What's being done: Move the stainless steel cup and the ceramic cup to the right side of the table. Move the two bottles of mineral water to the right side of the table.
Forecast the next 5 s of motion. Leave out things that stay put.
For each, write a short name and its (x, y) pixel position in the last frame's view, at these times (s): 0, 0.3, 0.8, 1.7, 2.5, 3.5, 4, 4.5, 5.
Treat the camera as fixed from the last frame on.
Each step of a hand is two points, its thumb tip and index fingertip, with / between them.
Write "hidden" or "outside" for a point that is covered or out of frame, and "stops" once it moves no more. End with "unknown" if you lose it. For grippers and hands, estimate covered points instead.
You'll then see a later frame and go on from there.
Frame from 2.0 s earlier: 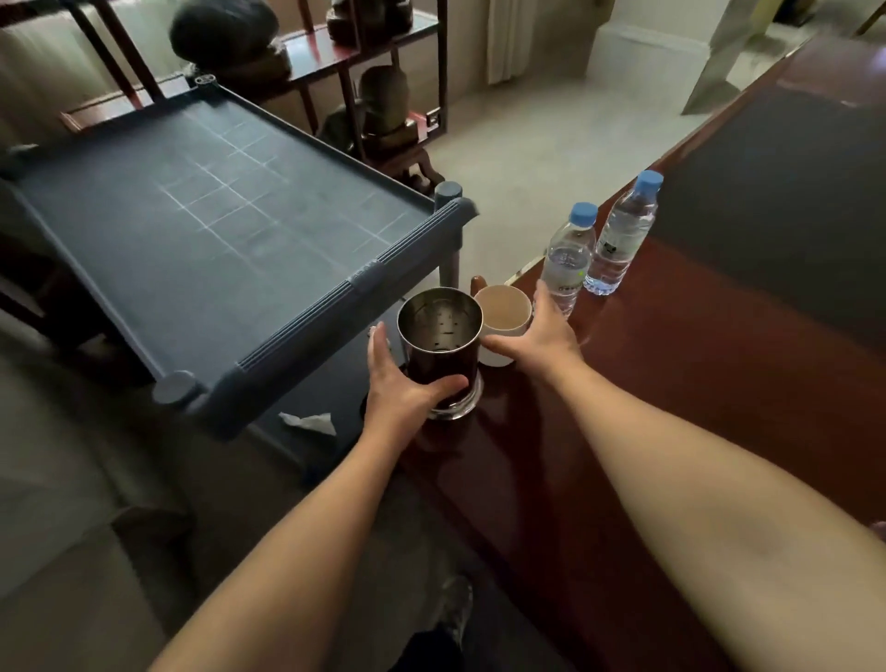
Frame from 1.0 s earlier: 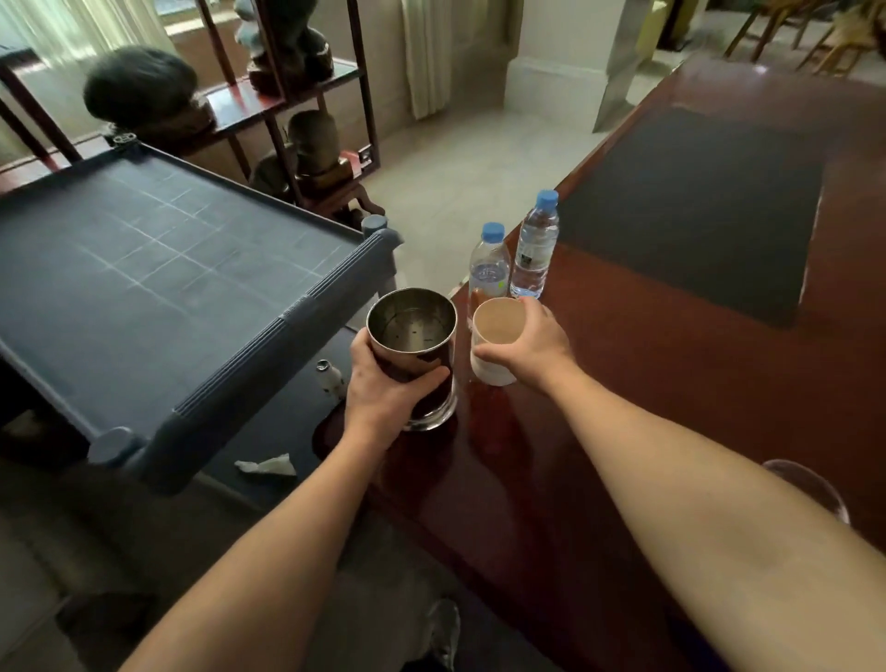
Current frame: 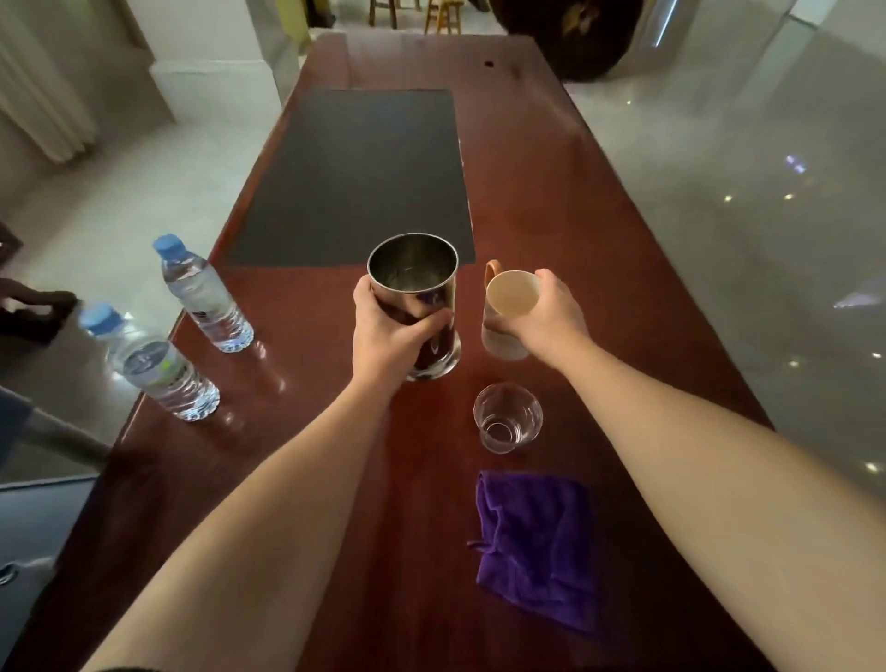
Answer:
stainless steel cup: (417, 301) (467, 293) (469, 312) stops
white ceramic mug: (509, 312) (547, 317) (542, 331) stops
blue-capped water bottle with green label mark: (155, 367) (155, 367) (155, 367) (155, 367) (155, 367) (155, 367) (154, 356) (174, 342) (293, 304)
blue-capped water bottle: (205, 295) (205, 295) (205, 295) (205, 295) (205, 295) (205, 295) (198, 292) (284, 304) (386, 309)
left hand: (449, 316)/(389, 273) (497, 309)/(447, 268) (499, 326)/(445, 286) (478, 279)/(411, 253) (383, 327)/(331, 279) (161, 336)/(69, 333) (174, 325)/(138, 323) (200, 308)/(161, 305) (318, 275)/(289, 267)
right hand: (482, 317)/(531, 277) (520, 319)/(572, 285) (515, 332)/(565, 303) (547, 286)/(574, 263) (455, 323)/(472, 251) (181, 303)/(232, 257) (158, 291)/(188, 264) (253, 291)/(285, 271) (360, 295)/(394, 277)

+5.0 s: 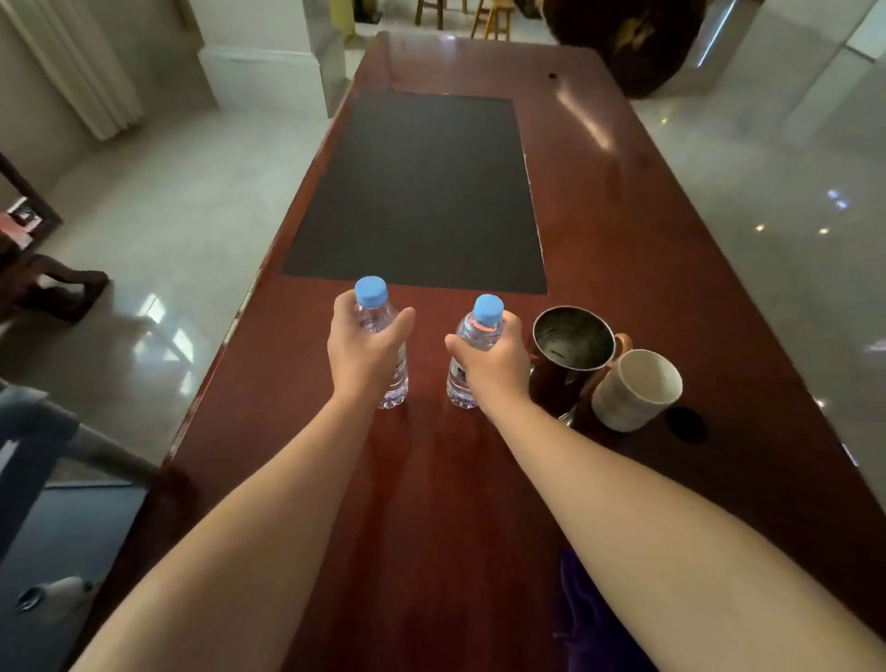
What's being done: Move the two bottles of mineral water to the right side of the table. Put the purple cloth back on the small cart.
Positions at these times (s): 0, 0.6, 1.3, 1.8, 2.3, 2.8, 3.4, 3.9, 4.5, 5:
blue-capped water bottle with green label mark: (381, 344) (410, 352) (408, 362) stops
purple cloth: (595, 623) (595, 623) (595, 623) (595, 623) (595, 623) (614, 622) (612, 636) (586, 602) outside outside
left hand: (409, 311)/(375, 297) (443, 325)/(406, 309) (431, 306)/(376, 270) (613, 433)/(547, 373) (696, 526)/(619, 460) (596, 584)/(547, 585) (612, 643)/(606, 621) (568, 641)/(565, 591) outside outside
right hand: (448, 335)/(485, 316) (446, 340)/(486, 315) (489, 338)/(530, 310) (671, 440)/(683, 360) (789, 530)/(782, 473) (677, 598)/(678, 605) (663, 653)/(647, 628) (653, 613)/(633, 576) (188, 657)/(159, 651) outside

